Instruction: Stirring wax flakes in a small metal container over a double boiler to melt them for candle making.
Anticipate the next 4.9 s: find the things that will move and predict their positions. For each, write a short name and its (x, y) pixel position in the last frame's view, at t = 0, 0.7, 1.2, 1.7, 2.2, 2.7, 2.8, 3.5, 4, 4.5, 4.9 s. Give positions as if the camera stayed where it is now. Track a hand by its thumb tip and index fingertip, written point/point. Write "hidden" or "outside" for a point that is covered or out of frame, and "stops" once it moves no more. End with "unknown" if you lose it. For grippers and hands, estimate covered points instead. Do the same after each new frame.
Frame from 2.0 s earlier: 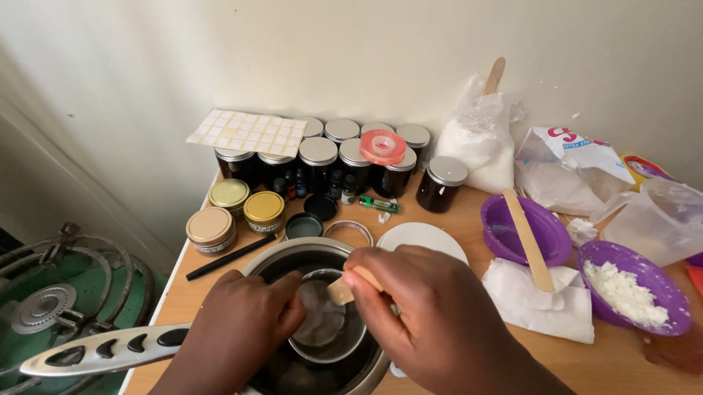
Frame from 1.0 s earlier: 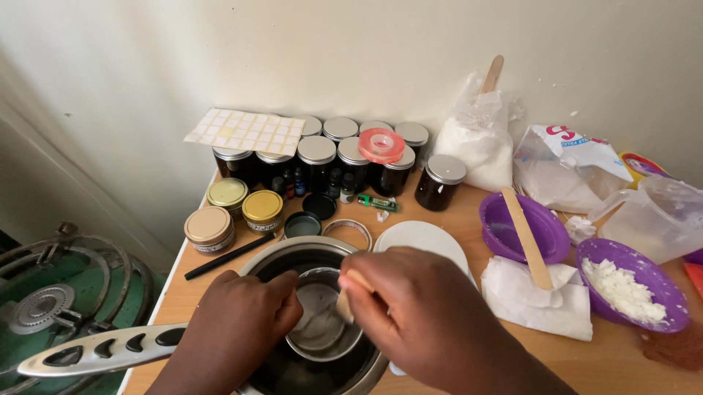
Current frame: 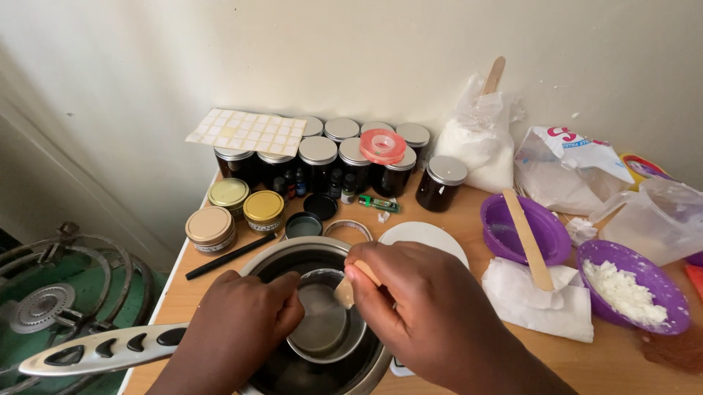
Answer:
right hand: (353, 270)/(361, 283) (357, 265)/(369, 278) (363, 260)/(372, 272) (363, 258)/(375, 277) (362, 259)/(371, 271) (358, 262)/(373, 284) (357, 263)/(373, 286) (348, 269)/(348, 280) (360, 255)/(364, 268) (356, 271)/(358, 261) (355, 272)/(365, 282)

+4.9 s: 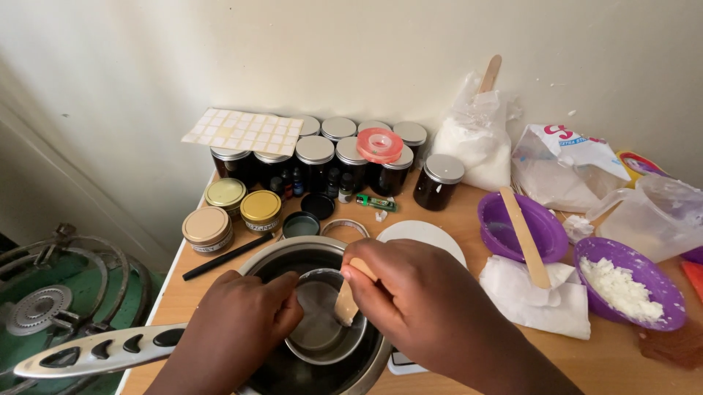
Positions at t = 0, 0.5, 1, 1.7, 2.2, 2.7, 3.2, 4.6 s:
wooden stirring stick: (350, 293) (370, 254) (431, 232) (419, 245) (398, 236) (421, 272) (386, 246) (404, 274)
left hand: (284, 296)/(279, 310) (288, 299)/(276, 314) (290, 304)/(278, 317) (289, 304)/(277, 321) (288, 302)/(276, 319) (285, 300)/(275, 318) (286, 301)/(273, 321) (284, 301)/(270, 322)
right hand: (351, 272)/(360, 281) (384, 223)/(382, 224) (468, 194)/(464, 197) (464, 213)/(447, 202) (423, 200)/(420, 201) (446, 242)/(442, 245) (413, 204)/(405, 211) (427, 258)/(426, 249)

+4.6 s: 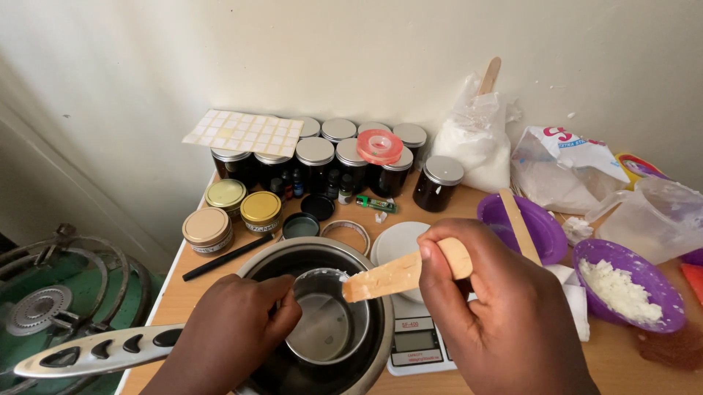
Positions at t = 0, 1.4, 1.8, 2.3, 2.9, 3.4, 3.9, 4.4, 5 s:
wooden stirring stick: (406, 272) (352, 308) (346, 328) (354, 289) (356, 304) (355, 307) (357, 310) (354, 312) (348, 313)
left hand: (286, 300)/(272, 320) (300, 305)/(294, 310) (296, 302)/(297, 300) (299, 297)/(285, 312) (297, 299)/(283, 314) (295, 301)/(287, 312) (295, 299)/(295, 302) (294, 298)/(288, 308) (298, 299)/(290, 306)
right hand: (429, 257)/(428, 248) (358, 305)/(341, 300) (356, 328)/(334, 320) (364, 284)/(352, 274) (361, 299)/(350, 294) (363, 304)/(348, 301) (364, 306)/(349, 305) (358, 307)/(349, 311) (354, 310)/(339, 306)

